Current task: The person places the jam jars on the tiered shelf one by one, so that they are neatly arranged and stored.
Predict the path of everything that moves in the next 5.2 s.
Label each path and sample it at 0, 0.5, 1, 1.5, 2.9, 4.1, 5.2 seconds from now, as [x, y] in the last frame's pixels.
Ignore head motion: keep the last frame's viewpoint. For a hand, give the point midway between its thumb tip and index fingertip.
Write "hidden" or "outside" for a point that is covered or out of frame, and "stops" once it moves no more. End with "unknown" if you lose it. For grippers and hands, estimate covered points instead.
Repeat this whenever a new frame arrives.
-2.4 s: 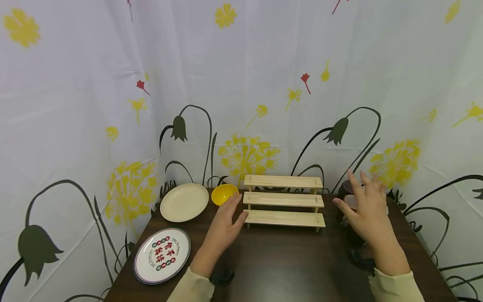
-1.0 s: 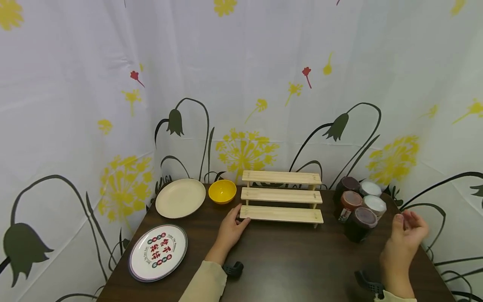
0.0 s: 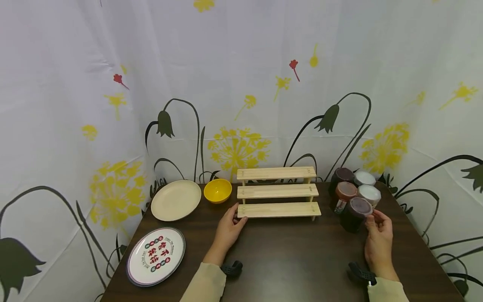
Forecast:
dark jam jar with purple lid: [355, 214] [357, 214] [355, 214] [355, 215] [315, 201] [269, 167] [258, 162]
right hand: [359, 212] [345, 213] [342, 214] [343, 214] [307, 199] [259, 168] [248, 167]

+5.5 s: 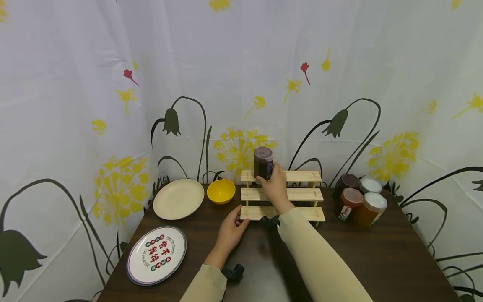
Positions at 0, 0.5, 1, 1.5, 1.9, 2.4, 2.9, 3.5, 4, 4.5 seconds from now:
right hand: [255, 169] [257, 168] [265, 177] [278, 183] [302, 183] [347, 184] [363, 184] [373, 196] [362, 206] [357, 206]

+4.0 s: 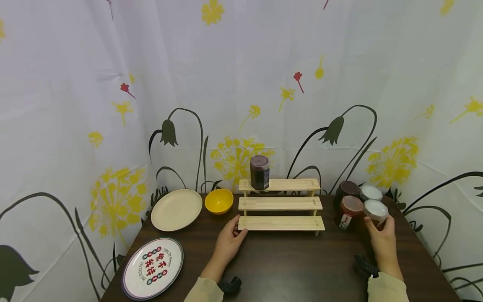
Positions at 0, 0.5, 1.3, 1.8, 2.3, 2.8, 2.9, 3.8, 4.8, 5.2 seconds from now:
amber jam jar with white lid: [371, 216] [372, 216] [382, 218] [392, 218] [405, 217] [414, 210] [415, 208] [345, 194] [302, 174] [298, 173]
right hand: [363, 213] [358, 213] [368, 213] [383, 213] [397, 212] [408, 205] [408, 203] [335, 191] [291, 172] [288, 172]

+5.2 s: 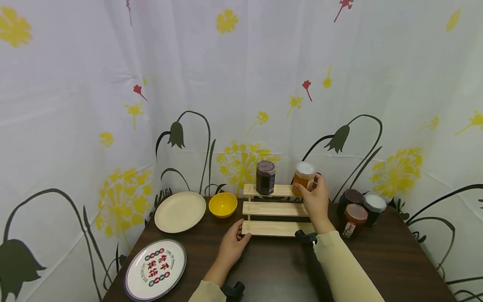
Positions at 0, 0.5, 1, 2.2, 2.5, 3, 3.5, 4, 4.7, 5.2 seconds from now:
right hand: [293, 177] [291, 180] [292, 180] [360, 220] [350, 217] [344, 217] [342, 219] [341, 219] [345, 217] [346, 216]

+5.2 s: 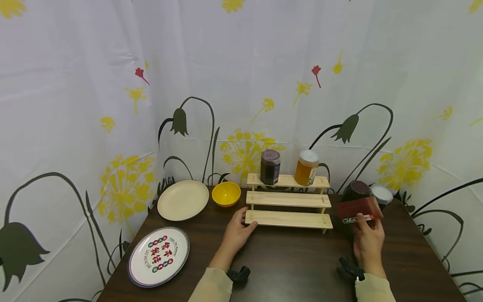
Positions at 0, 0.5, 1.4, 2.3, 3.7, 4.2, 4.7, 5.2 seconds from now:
red jam jar: [359, 211] [342, 203] [304, 196] [288, 191] [282, 188] stops
right hand: [351, 208] [334, 200] [294, 196] [278, 196] [271, 194] [282, 192] [337, 177] [390, 180]

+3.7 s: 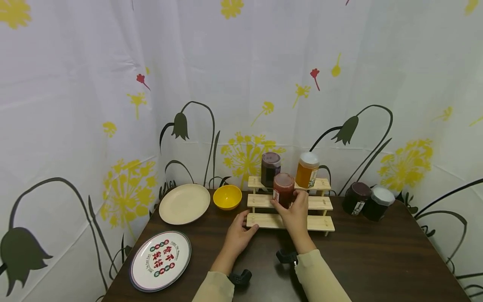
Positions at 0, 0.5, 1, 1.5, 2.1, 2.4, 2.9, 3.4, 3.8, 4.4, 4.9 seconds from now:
dark jam jar with white lid: [378, 203] [378, 203] [378, 203] [378, 203] [378, 203] [378, 203] [379, 204] [378, 203] [379, 204] [385, 206] [400, 208]
right hand: [272, 196] [283, 194] [337, 179] [391, 182] [391, 199] [383, 205] [370, 203] [368, 204] [368, 205] [373, 206] [386, 206]

